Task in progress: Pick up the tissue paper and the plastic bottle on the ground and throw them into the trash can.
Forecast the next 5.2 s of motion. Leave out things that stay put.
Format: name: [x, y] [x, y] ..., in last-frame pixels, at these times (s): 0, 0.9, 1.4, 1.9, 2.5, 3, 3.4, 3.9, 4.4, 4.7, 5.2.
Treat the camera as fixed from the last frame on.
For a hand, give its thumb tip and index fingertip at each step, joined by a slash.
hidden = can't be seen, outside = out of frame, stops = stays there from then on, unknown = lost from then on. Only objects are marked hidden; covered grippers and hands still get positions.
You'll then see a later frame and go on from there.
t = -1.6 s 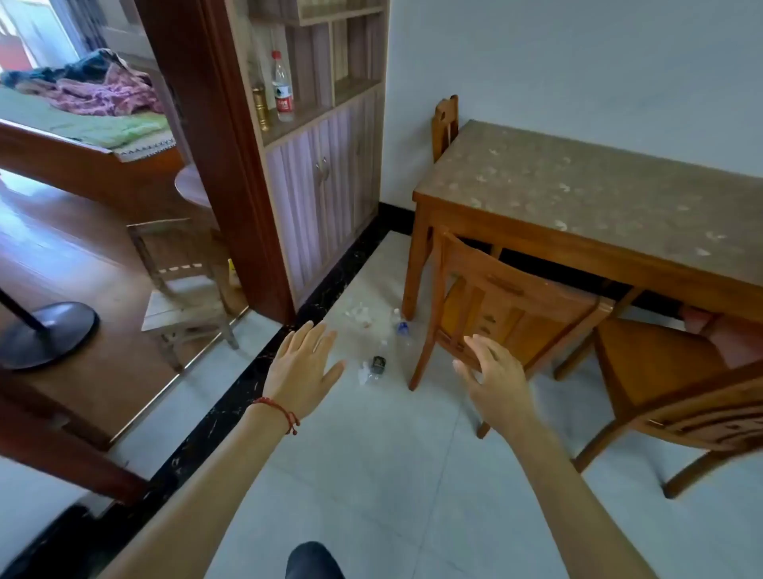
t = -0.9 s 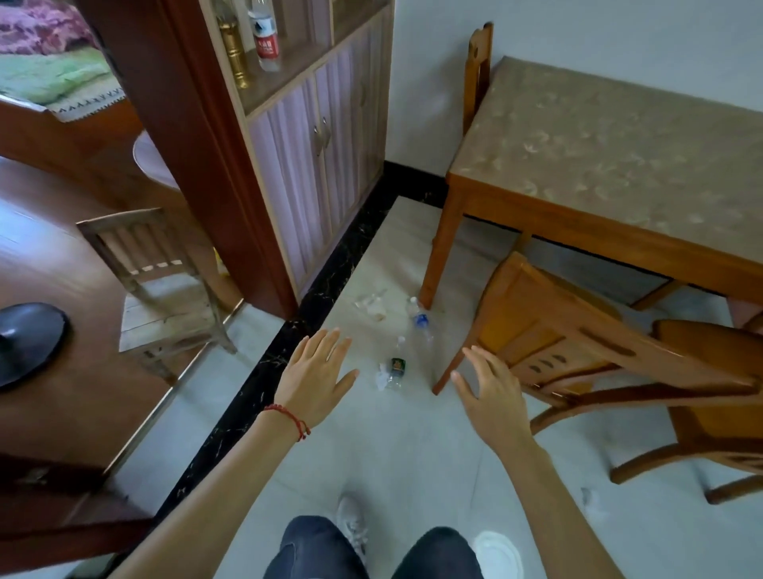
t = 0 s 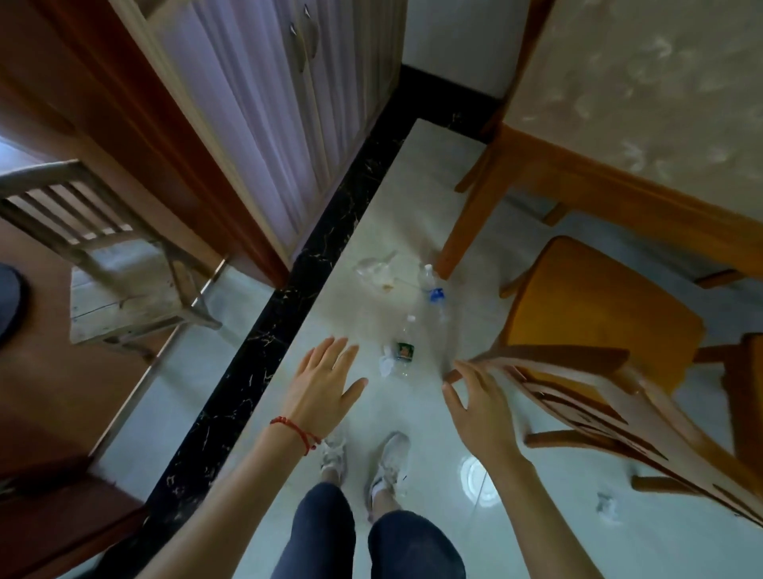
crumpled white tissue: [386, 361] [386, 361] [386, 361] [386, 361] [390, 361] [394, 362] [387, 348] [369, 334] [350, 325] [345, 304] [317, 248]
green-label plastic bottle: [405, 349] [405, 349] [405, 349] [404, 349] [425, 364] [428, 371] [421, 364] [409, 354] [408, 355] [412, 331] [404, 283]
left hand: [367, 374]/[352, 345] [384, 342]/[377, 330] [383, 352]/[375, 349] [380, 350]/[373, 346] [393, 361]/[384, 351] [389, 364]/[389, 367] [385, 354]/[383, 356] [369, 339]/[365, 343] [351, 331]/[346, 339] [345, 311]/[338, 318] [317, 257]/[304, 268]
right hand: [443, 383]/[453, 361] [414, 340]/[421, 332] [411, 343]/[417, 338] [397, 337]/[413, 335] [421, 350]/[437, 348] [423, 357]/[435, 357] [418, 352]/[432, 349] [405, 339]/[419, 335] [403, 336]/[420, 329] [407, 308]/[426, 301] [396, 254]/[414, 247]

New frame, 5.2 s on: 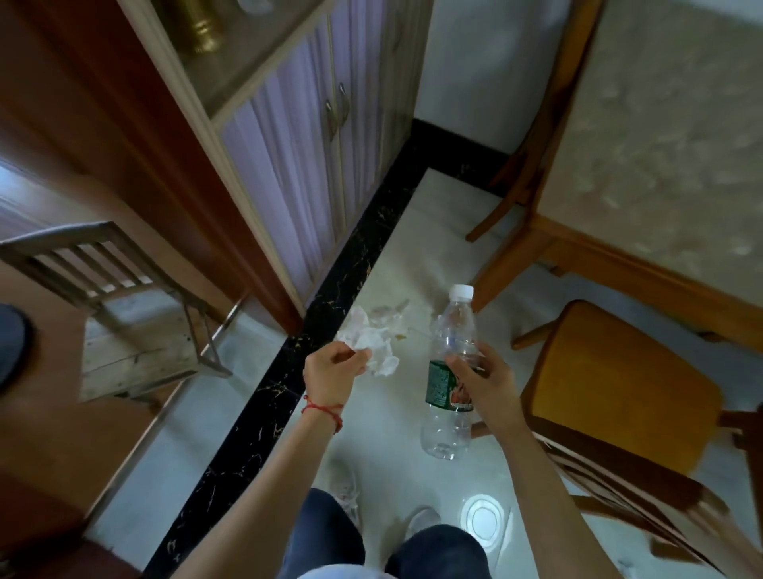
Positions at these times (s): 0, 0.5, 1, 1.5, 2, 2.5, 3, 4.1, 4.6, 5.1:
crumpled white tissue: [367, 341] [323, 357] [251, 503] outside outside outside outside outside outside outside
green-label plastic bottle: [452, 377] [426, 357] [355, 418] outside outside outside outside outside outside outside
left hand: [367, 350]/[359, 368] [326, 366]/[326, 379] [263, 511]/[261, 519] outside outside outside outside outside outside outside
right hand: [449, 354]/[461, 341] [416, 339]/[426, 318] [340, 410]/[339, 370] outside outside outside outside outside outside outside

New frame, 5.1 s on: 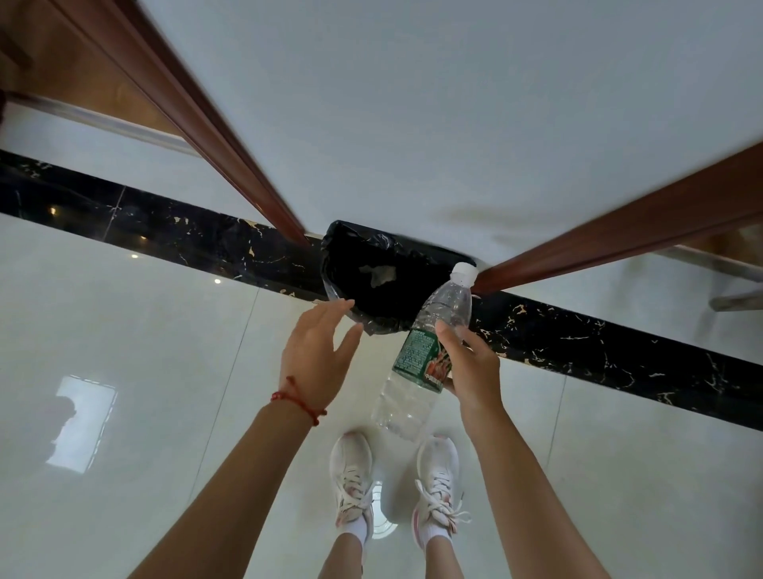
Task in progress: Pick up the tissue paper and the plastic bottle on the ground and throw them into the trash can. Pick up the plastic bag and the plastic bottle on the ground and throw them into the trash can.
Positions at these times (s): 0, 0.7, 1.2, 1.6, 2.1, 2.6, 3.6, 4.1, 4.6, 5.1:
green-label plastic bottle: [424, 355] [402, 320] [376, 279] hidden hidden hidden hidden hidden hidden hidden
left hand: [361, 322]/[351, 305] [329, 339]/[324, 323] [334, 335]/[326, 319] [338, 354]/[326, 325] outside/[434, 427] unknown
right hand: [435, 323]/[445, 325] [416, 282]/[422, 306] [407, 327]/[429, 304] [434, 352]/[472, 315] outside unknown

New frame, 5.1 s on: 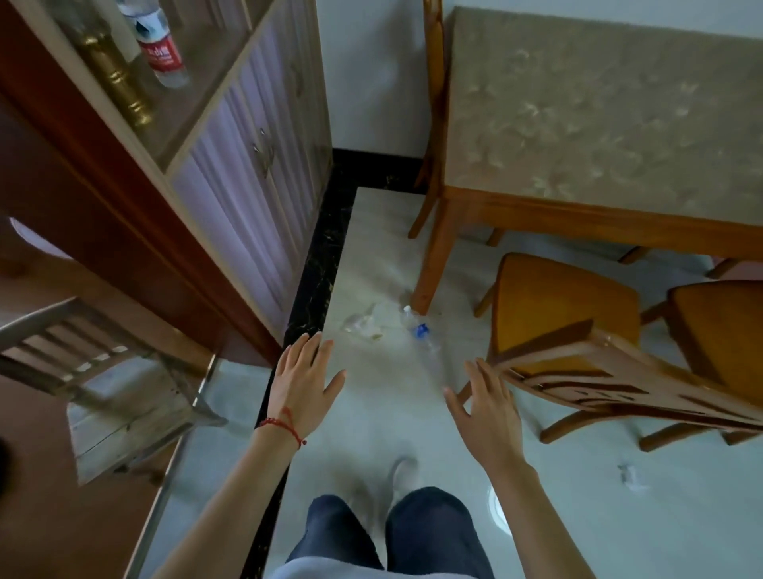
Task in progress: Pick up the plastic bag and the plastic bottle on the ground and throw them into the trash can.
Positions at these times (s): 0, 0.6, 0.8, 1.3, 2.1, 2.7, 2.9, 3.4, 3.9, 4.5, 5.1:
clear plastic bag: [362, 325] [362, 325] [362, 325] [362, 325] [362, 325] [363, 324] [366, 319] [367, 316] [368, 315] [363, 310] [340, 293]
blue-label plastic bottle: [420, 330] [420, 330] [420, 330] [420, 330] [420, 330] [420, 330] [420, 330] [420, 330] [419, 329] [406, 322] [394, 304]
left hand: [344, 367]/[327, 344] [364, 265]/[347, 263] [364, 256]/[349, 255] [369, 271]/[359, 272] [374, 317]/[364, 320] [379, 323]/[373, 340] [380, 322]/[376, 334] [379, 324]/[376, 330] [377, 324]/[373, 325] [372, 319]/[370, 320] [355, 300]/[354, 301]
right hand: [444, 391]/[466, 365] [434, 272]/[447, 257] [425, 267]/[437, 255] [413, 277]/[423, 269] [407, 306]/[414, 302] [416, 319]/[423, 313] [417, 322]/[422, 313] [415, 320]/[419, 313] [409, 324]/[419, 314] [400, 313]/[405, 309] [387, 292]/[392, 289]

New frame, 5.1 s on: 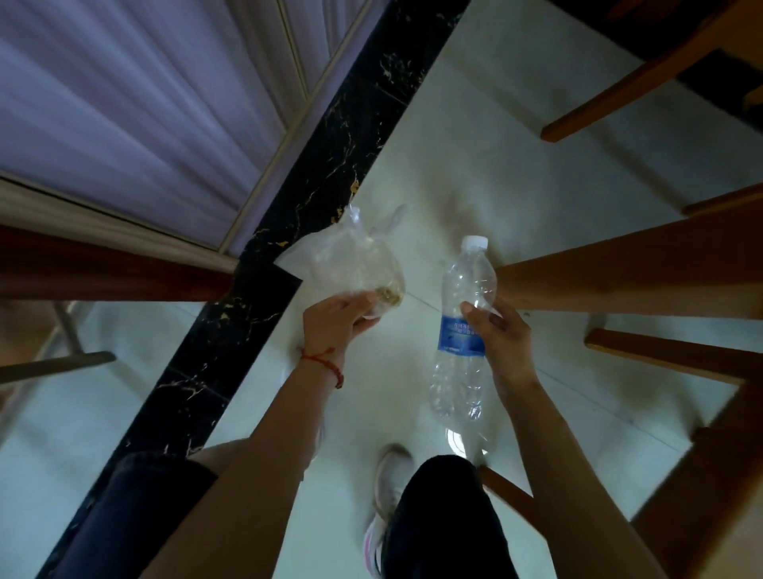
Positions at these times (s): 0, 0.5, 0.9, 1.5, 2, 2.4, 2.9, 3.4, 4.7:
clear plastic bag: [345, 264] [218, 347] hidden hidden hidden hidden hidden hidden hidden
blue-label plastic bottle: [463, 333] [541, 422] outside hidden hidden hidden hidden hidden hidden
left hand: [374, 295]/[371, 298] [326, 392]/[318, 420] unknown
right hand: [461, 307]/[474, 292] [570, 388]/[570, 340] unknown

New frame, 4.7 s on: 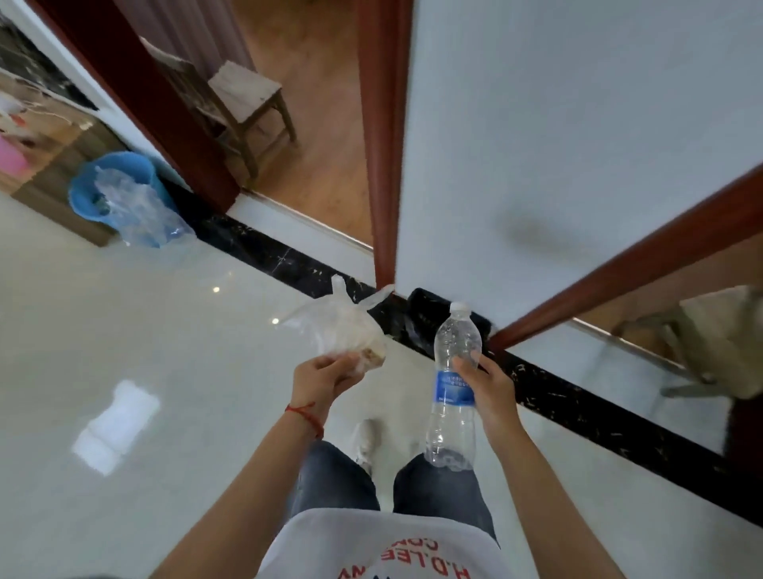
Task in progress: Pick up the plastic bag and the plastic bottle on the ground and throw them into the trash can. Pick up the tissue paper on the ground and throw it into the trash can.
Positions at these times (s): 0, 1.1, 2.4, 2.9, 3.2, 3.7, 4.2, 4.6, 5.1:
clear plastic bag: [339, 327] [414, 324] [447, 335] [447, 335] [447, 335] [447, 335] hidden hidden hidden
blue-label plastic bottle: [454, 387] [470, 399] [448, 362] [439, 326] stops
left hand: [356, 359]/[357, 361] [435, 331]/[436, 334] [421, 327]/[408, 330] [415, 328]/[405, 324] [417, 329]/[407, 323] [422, 337]/[413, 326] [441, 373]/[432, 353] [511, 485]/[500, 445] outside
right hand: [452, 359]/[458, 351] [484, 357]/[493, 356] [465, 326]/[464, 343] [458, 326]/[465, 335] [451, 340]/[467, 332] [465, 360]/[487, 352] [482, 428]/[517, 421] [532, 573]/outside outside

